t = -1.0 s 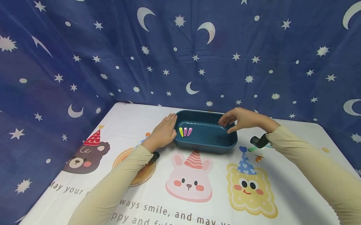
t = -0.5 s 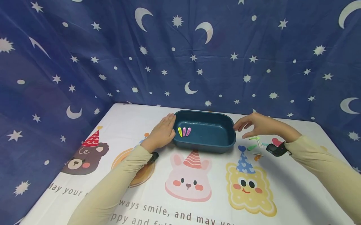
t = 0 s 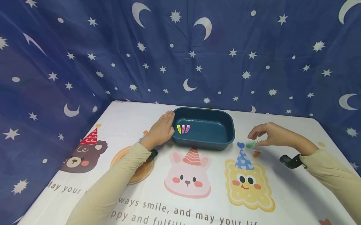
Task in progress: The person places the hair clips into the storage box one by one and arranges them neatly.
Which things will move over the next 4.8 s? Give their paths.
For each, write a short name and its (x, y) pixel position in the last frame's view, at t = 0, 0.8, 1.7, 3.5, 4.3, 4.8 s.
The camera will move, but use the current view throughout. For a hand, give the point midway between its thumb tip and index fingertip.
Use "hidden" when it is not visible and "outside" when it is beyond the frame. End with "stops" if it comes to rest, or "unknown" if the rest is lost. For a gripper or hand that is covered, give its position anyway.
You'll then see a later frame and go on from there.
right hand: (252, 143) (258, 152) (257, 151) (256, 146) stops

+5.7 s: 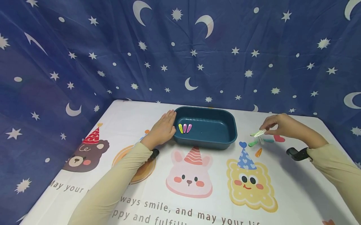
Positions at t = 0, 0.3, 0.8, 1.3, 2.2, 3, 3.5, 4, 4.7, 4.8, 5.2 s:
white hair clip: (260, 133) (254, 127) (239, 122) (225, 120) (207, 120) (195, 125) (193, 128) stops
right hand: (262, 134) (256, 127) (242, 121) (227, 119) (208, 120) (197, 124) (195, 127) stops

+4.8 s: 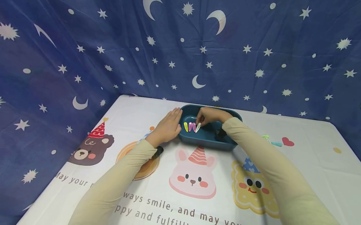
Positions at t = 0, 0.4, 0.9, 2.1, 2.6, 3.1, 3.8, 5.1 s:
right hand: (197, 126) (198, 125) (198, 125) (201, 123) (202, 120) (205, 115) (214, 115) (244, 126)

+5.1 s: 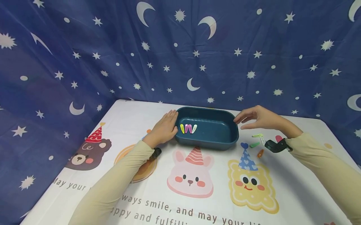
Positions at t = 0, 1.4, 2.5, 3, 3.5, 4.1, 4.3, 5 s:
right hand: (237, 126) (258, 136) (262, 146) (260, 151) (260, 152) (258, 153) (258, 154) (261, 152)

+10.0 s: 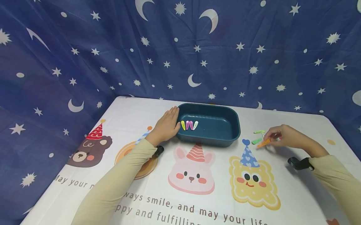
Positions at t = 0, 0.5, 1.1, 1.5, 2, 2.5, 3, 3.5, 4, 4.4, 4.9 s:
orange hair clip: (263, 144) (264, 132) (254, 120) (241, 116) (225, 114) (214, 115) (206, 121) (201, 124) stops
right hand: (266, 144) (267, 133) (256, 121) (243, 117) (227, 114) (216, 114) (207, 120) (203, 124) (201, 124) stops

